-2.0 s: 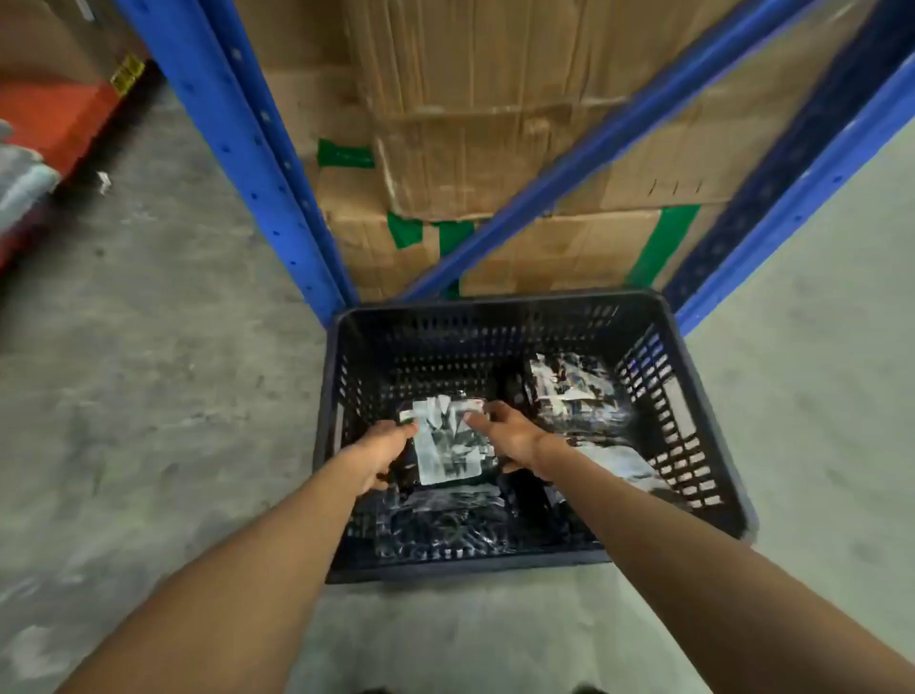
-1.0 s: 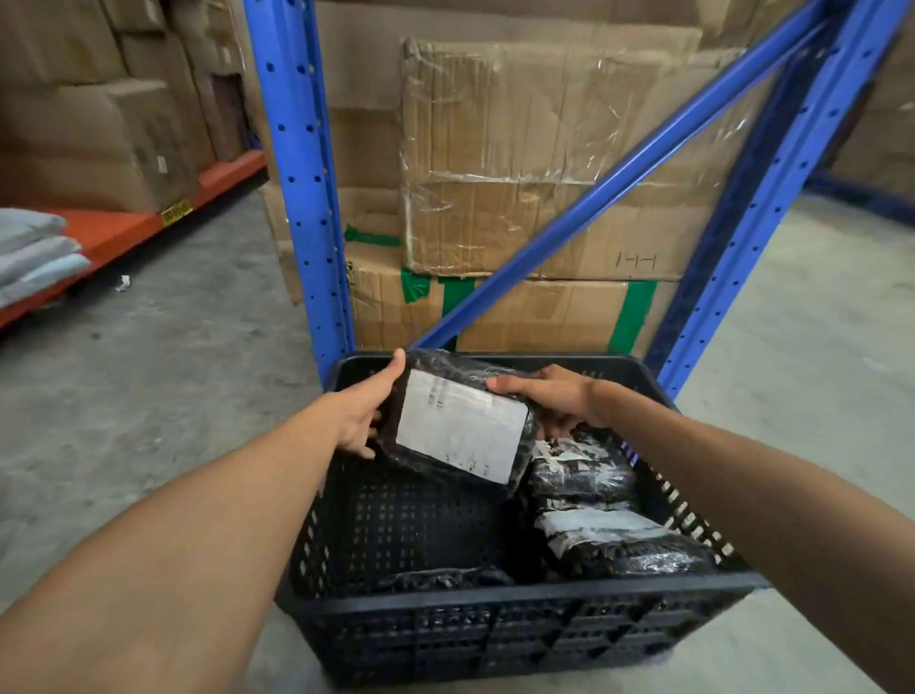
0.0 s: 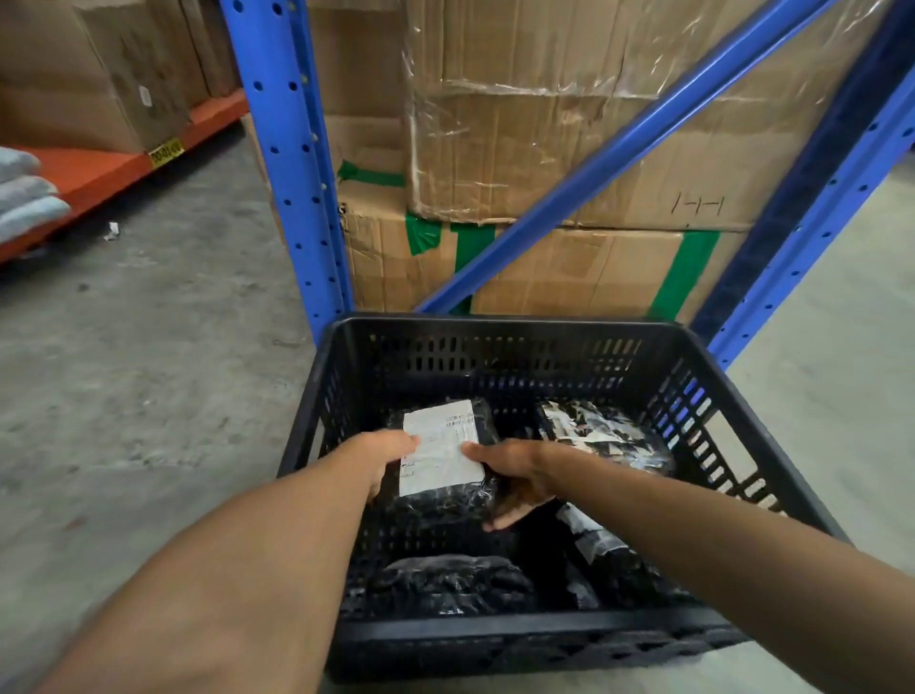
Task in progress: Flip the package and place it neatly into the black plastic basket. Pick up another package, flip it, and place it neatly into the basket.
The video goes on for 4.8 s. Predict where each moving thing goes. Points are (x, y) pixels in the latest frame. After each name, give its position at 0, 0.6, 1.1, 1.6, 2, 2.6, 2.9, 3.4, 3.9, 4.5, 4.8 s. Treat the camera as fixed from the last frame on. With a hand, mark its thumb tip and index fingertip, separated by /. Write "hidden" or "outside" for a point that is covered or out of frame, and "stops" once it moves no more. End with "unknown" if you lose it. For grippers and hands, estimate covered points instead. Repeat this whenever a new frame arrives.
black wrapped package with white label: (442, 456) (430, 482) (430, 549) stops
black wrapped package with barcode label: (449, 588) (449, 588) (443, 572) (471, 472) (455, 437) (438, 458) (440, 461) (442, 507) stops
black wrapped package with stamped label: (600, 435) (600, 435) (600, 435) (600, 435) (600, 435) (600, 435) (600, 435) (589, 439) (602, 413) (476, 394) (442, 434)
left hand: (421, 442)/(412, 460) (416, 462)/(390, 472) (421, 546)/(422, 565) (408, 404)/(409, 442) (427, 400)/(416, 416) (404, 459)/(389, 427) (409, 455)/(392, 423) (547, 430)/(533, 434) (564, 375)/(564, 411) (442, 346)/(451, 375) (416, 413)/(407, 409)
right hand: (457, 447)/(471, 482) (445, 492)/(465, 478) (455, 579)/(463, 547) (504, 454)/(505, 409) (497, 440)/(488, 441) (473, 474)/(474, 461) (481, 466)/(490, 464) (606, 482)/(595, 426) (597, 428)/(605, 400) (513, 347)/(498, 370) (477, 404)/(479, 426)

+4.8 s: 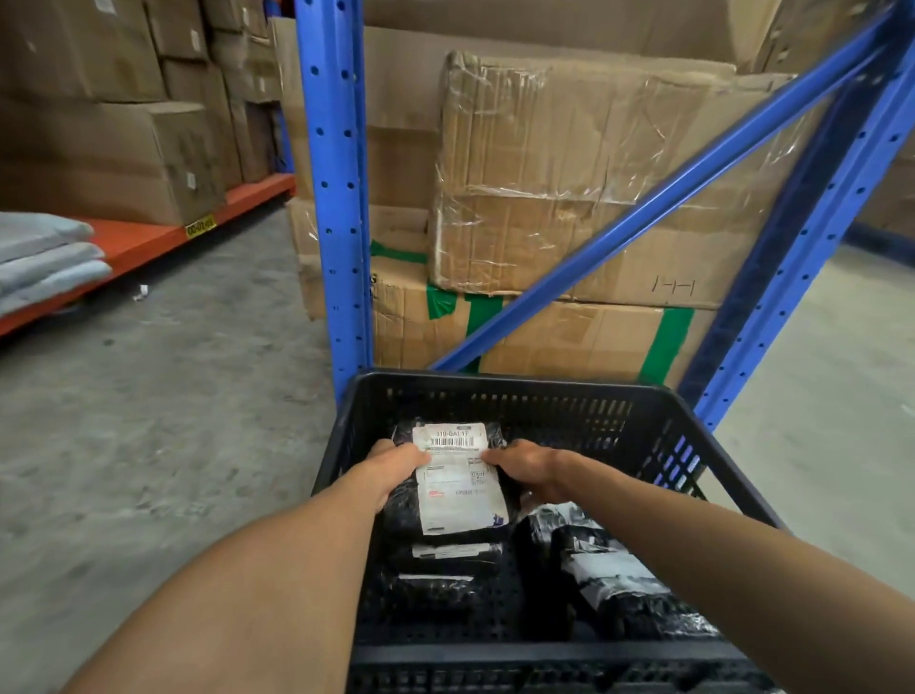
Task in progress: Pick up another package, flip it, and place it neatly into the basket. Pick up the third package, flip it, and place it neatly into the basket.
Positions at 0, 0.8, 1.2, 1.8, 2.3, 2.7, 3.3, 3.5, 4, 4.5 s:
black wrapped package with stamped label: (453, 479) (468, 497) (469, 519) stops
black wrapped package with QR label: (629, 594) (629, 594) (659, 597) (609, 467) (507, 439) (460, 440) (457, 459) stops
left hand: (428, 461)/(418, 459) (482, 440)/(469, 426) (582, 562)/(544, 563) (546, 434)/(547, 459) (416, 384)/(429, 429) (444, 412)/(441, 437) (432, 444)/(393, 413) (505, 409)/(495, 383) (573, 468)/(546, 478) (553, 482)/(520, 499)
right hand: (485, 454)/(486, 477) (545, 491)/(549, 461) (626, 563)/(636, 549) (587, 415)/(592, 481) (537, 379)/(518, 432) (517, 413)/(489, 465) (497, 447)/(514, 473) (554, 453)/(563, 462) (613, 494)/(613, 496) (592, 511)/(605, 489)

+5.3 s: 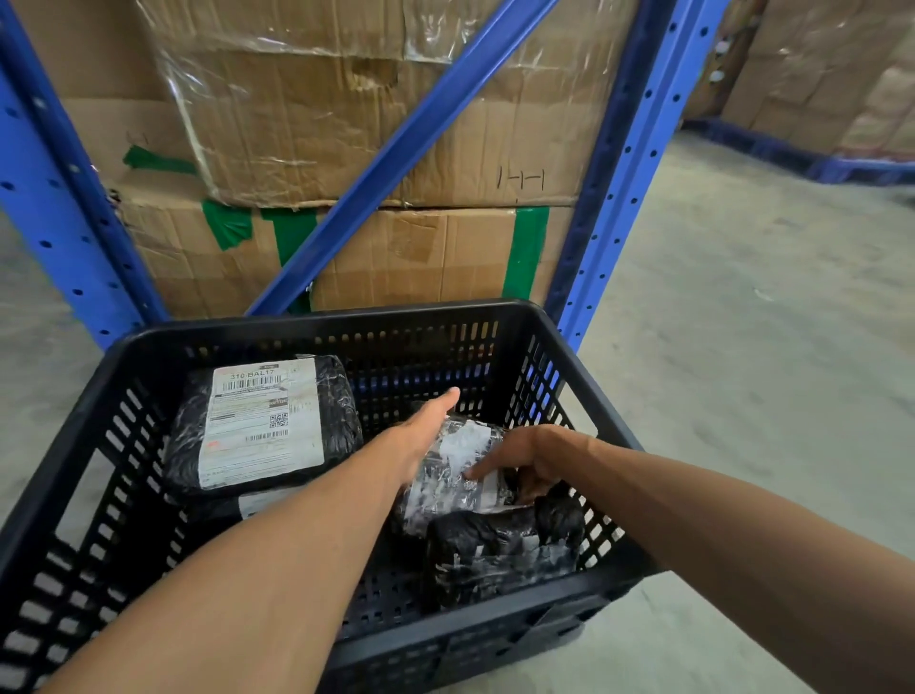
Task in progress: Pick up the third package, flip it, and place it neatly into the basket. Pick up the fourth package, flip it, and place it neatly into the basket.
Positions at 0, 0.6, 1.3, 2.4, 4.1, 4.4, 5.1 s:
black wrapped package with worn label: (456, 472) (474, 456) (467, 394) (466, 330) (437, 466) (434, 471) (433, 519)
left hand: (460, 387)/(436, 409) (448, 389)/(427, 394) (390, 397)/(410, 340) (410, 327)/(406, 289) unknown
right hand: (465, 477)/(494, 471) (512, 369)/(503, 418) (478, 398)/(536, 352) (497, 332)/(528, 288) (448, 474)/(464, 478) (468, 464)/(488, 473) (538, 546)/(520, 524)

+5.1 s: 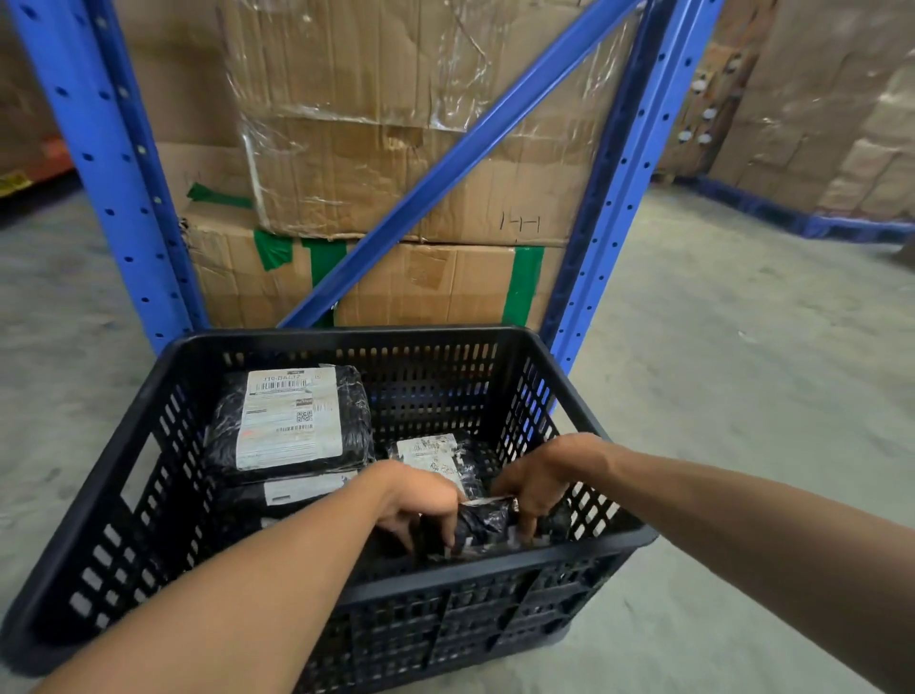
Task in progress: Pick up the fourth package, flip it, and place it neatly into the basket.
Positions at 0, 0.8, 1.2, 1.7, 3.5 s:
black package with patchy tape: (489, 527) (488, 363) (456, 388) (431, 376) (441, 458)
left hand: (448, 538)/(470, 515) (408, 311)/(420, 367) (411, 342)/(422, 356) (383, 344)/(421, 323) (435, 441)/(398, 439)
right hand: (527, 539)/(511, 523) (523, 336)/(523, 341) (485, 425)/(471, 367) (464, 351)/(472, 317) (465, 449)/(472, 454)

